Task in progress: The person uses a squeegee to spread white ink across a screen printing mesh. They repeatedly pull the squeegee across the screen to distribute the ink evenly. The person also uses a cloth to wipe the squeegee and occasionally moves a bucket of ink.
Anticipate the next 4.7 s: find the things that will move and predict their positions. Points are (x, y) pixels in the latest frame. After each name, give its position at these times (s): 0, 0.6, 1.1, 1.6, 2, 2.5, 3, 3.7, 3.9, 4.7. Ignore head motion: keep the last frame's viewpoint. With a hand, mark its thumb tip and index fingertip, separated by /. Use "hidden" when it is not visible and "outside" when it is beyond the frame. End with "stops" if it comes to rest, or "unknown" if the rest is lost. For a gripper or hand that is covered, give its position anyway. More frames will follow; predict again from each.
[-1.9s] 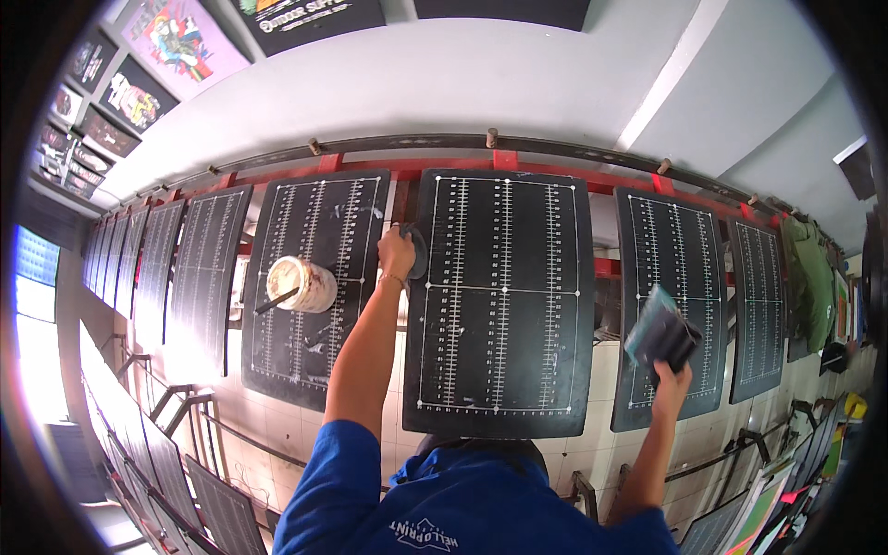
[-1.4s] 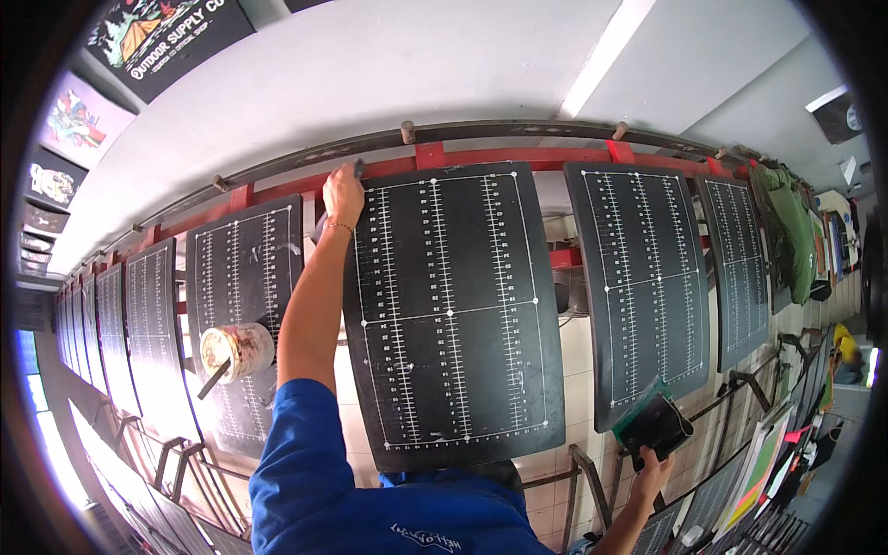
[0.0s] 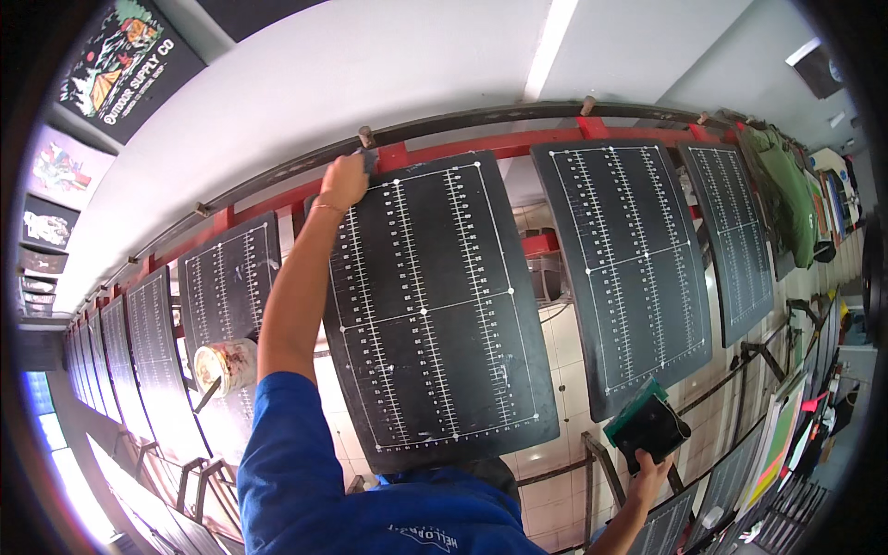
black squeegee with green blade: (647, 427) (647, 451) (647, 462) (643, 483) (644, 476) (620, 508) (576, 538) (534, 519) (516, 512) (531, 396)
dark gray cloth: (366, 162) (479, 135) (529, 226) (562, 424) (544, 394) (559, 402) (479, 427) (339, 477) (305, 479) (324, 509)
left hand: (361, 172)/(359, 168) (472, 145)/(473, 139) (512, 228)/(524, 222) (549, 429)/(556, 425) (542, 426)/(537, 421) (556, 422)/(552, 418) (466, 451)/(462, 446) (333, 481)/(336, 468) (295, 479)/(298, 465) (328, 527)/(315, 497)
right hand: (641, 452)/(658, 438) (640, 475)/(654, 464) (635, 487)/(646, 470) (631, 503)/(638, 492) (631, 498)/(638, 490) (602, 526)/(613, 516) (557, 553)/(571, 543) (524, 537)/(538, 520) (510, 532)/(522, 511) (548, 424)/(548, 391)

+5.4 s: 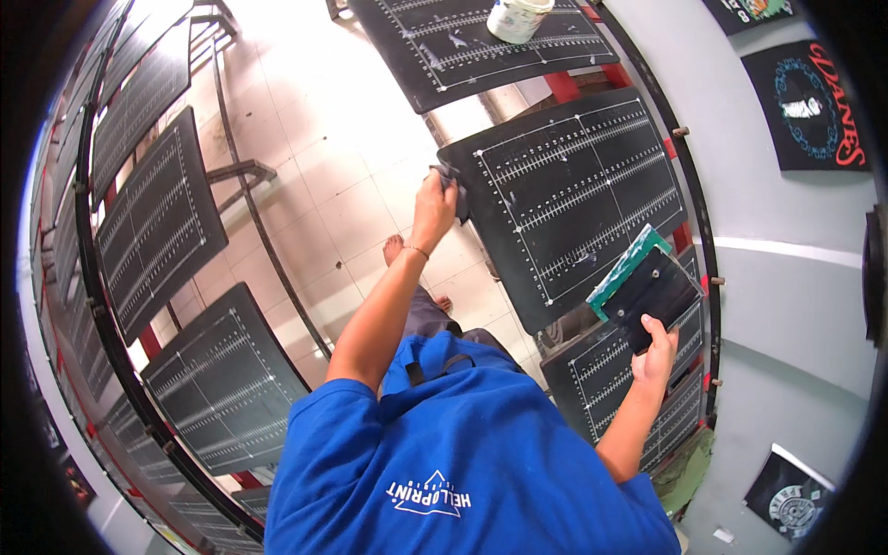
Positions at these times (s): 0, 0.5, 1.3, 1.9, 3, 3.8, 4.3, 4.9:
black squeegee with green blade: (645, 286) (647, 303) (631, 312) (659, 247) (536, 161) (513, 162) (640, 143) (604, 168)
dark gray cloth: (452, 191) (453, 190) (489, 247) (399, 256) (271, 182) (252, 177) (266, 127) (256, 161)
left hand: (455, 180)/(450, 180) (451, 177)/(447, 177) (494, 248)/(489, 248) (398, 249)/(396, 247) (276, 161)/(274, 168) (257, 156)/(258, 164) (275, 109)/(274, 117) (266, 149)/(262, 154)
right hand: (648, 318)/(658, 295) (648, 334)/(662, 305) (633, 345)/(645, 315) (654, 268)/(664, 260) (531, 189)/(543, 168) (522, 184)/(528, 166) (646, 159)/(650, 152) (613, 202)/(617, 186)

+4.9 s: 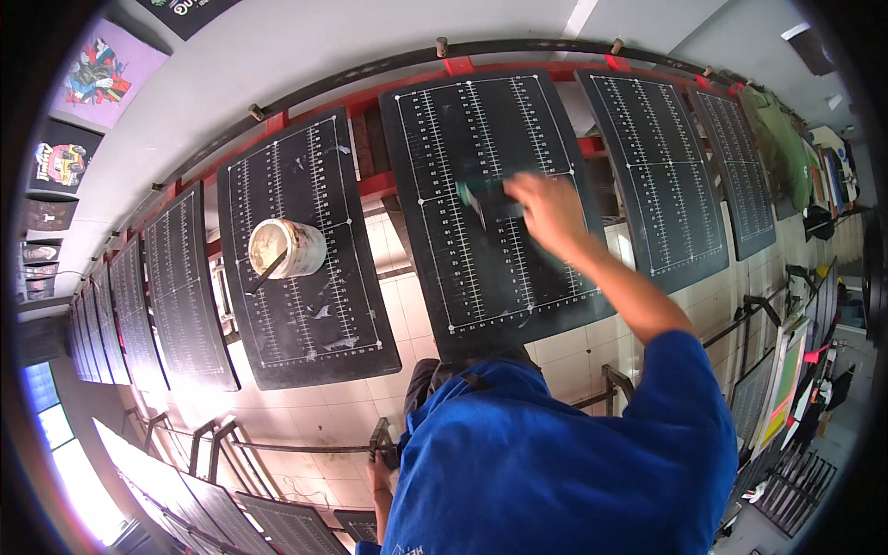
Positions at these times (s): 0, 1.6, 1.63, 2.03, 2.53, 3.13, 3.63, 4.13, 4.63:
black squeegee with green blade: (490, 197) (326, 343) (310, 347) (275, 359) (278, 350) (267, 348) (285, 350) (267, 365) (271, 359)
dark gray cloth: (386, 455) (284, 410) (284, 408) (258, 426) (240, 398) (175, 394) (178, 348) stops
left hand: (379, 447)/(380, 448) (286, 395)/(292, 395) (285, 397)/(291, 398) (259, 411)/(265, 413) (241, 391)/(245, 389) (177, 386)/(178, 384) (183, 343)/(175, 340) (243, 396)/(249, 399) (260, 400)/(269, 401)
right hand: (530, 201)/(512, 188) (351, 385)/(351, 361) (336, 382)/(331, 358) (287, 374)/(277, 358) (289, 375)/(281, 357) (287, 378)/(284, 362) (304, 373)/(291, 350) (267, 383)/(274, 347) (277, 382)/(285, 350)

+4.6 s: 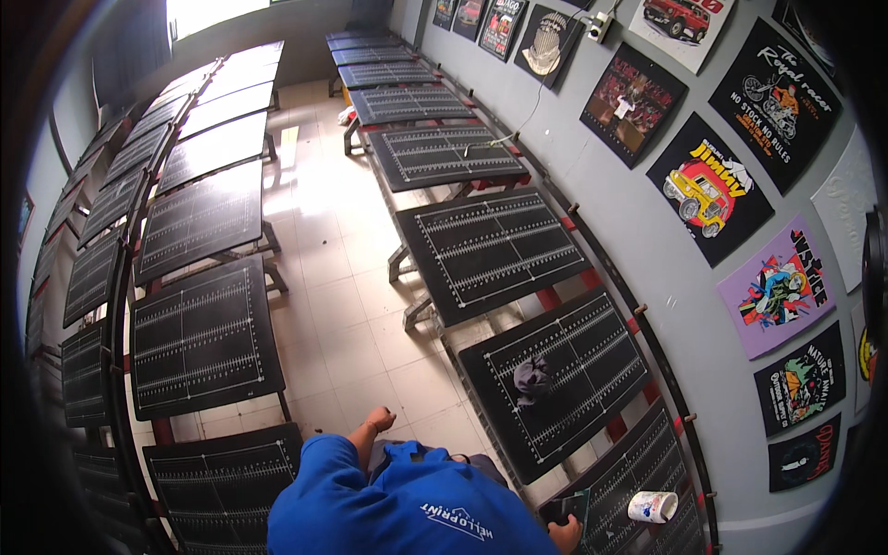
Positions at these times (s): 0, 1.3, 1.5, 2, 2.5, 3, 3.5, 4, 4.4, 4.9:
left hand: (397, 416)/(392, 422) (315, 507)/(267, 498) unknown
right hand: (549, 523)/(572, 517) (465, 466)/(457, 448) (462, 484)/(452, 466) (513, 489)/(508, 474) (500, 495)/(492, 477) (518, 496)/(519, 479) (567, 507)/(566, 490) (578, 487)/(579, 480) (657, 528)/(671, 531) (677, 521)/(674, 523)

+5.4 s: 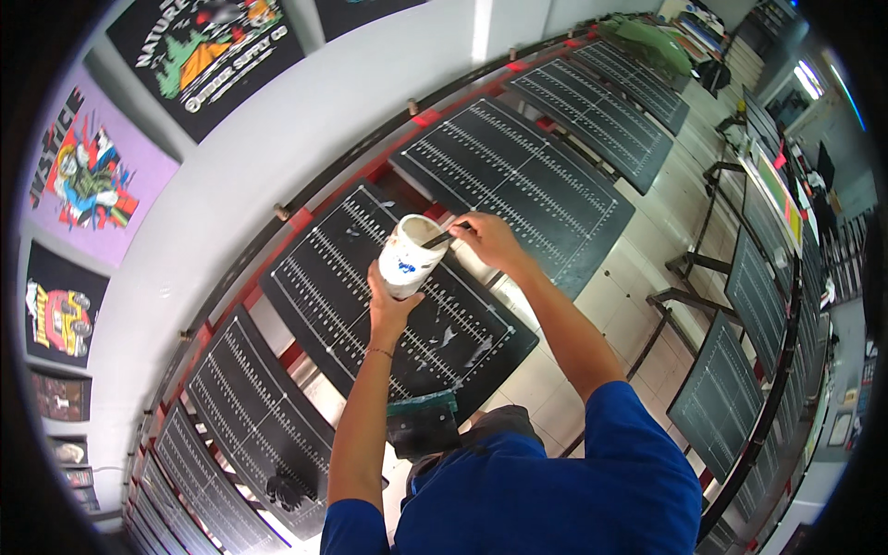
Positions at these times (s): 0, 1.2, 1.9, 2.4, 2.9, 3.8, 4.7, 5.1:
black squeegee with green blade: (422, 423) (422, 423) (422, 423) (422, 423) (422, 423) (426, 415) (399, 388) (318, 292)
white ink bucket: (412, 254) (327, 349) (219, 411) (223, 423) stops
narrow metal spatula: (443, 237) (371, 317) (342, 309) (404, 361) (210, 425) (210, 414) stops
left hand: (421, 297)/(375, 261) (357, 372)/(302, 349) (257, 413)/(226, 416) (264, 420)/(232, 420) (270, 485)/(257, 481) (292, 490)/(277, 484) (300, 493)/(282, 491) (293, 492)/(278, 494)
right hand: (451, 231)/(453, 229) (397, 289)/(395, 297) (377, 332)/(370, 320) (439, 381)/(432, 370) (215, 419)/(216, 408) (462, 429)/(444, 412) (430, 394)/(413, 382) (338, 268)/(320, 279)

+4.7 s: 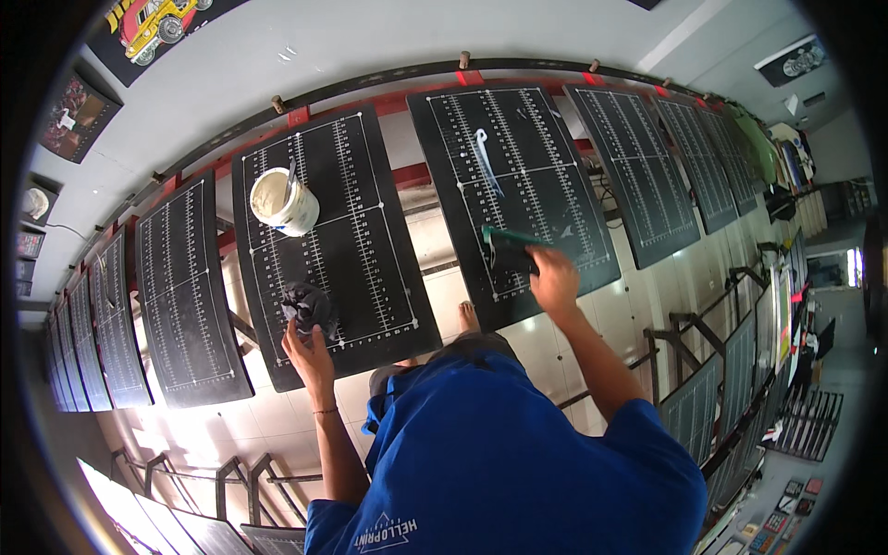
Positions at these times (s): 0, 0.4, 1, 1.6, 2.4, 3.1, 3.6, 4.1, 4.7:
black squeegee with green blade: (515, 251) (476, 136) (541, 253) (549, 250) (543, 312) (504, 224) (463, 147) (490, 215) (532, 192)
dark gray cloth: (311, 308) (303, 313) (302, 416) (312, 348) (320, 347) stops
left hand: (316, 329)/(291, 319) (305, 325)/(284, 321) (304, 433)/(293, 433) (316, 358)/(293, 358) (325, 378)/(292, 369) (405, 450)/(407, 455) (404, 425)/(406, 426) (413, 425)/(417, 428) (408, 425)/(413, 428)
right hand: (534, 272)/(531, 251) (509, 128)/(490, 126) (571, 256)/(560, 239) (574, 274)/(574, 252) (569, 319)/(555, 302) (532, 226)/(517, 210) (494, 161)/(486, 147) (520, 233)/(501, 208) (556, 210)/(544, 185)

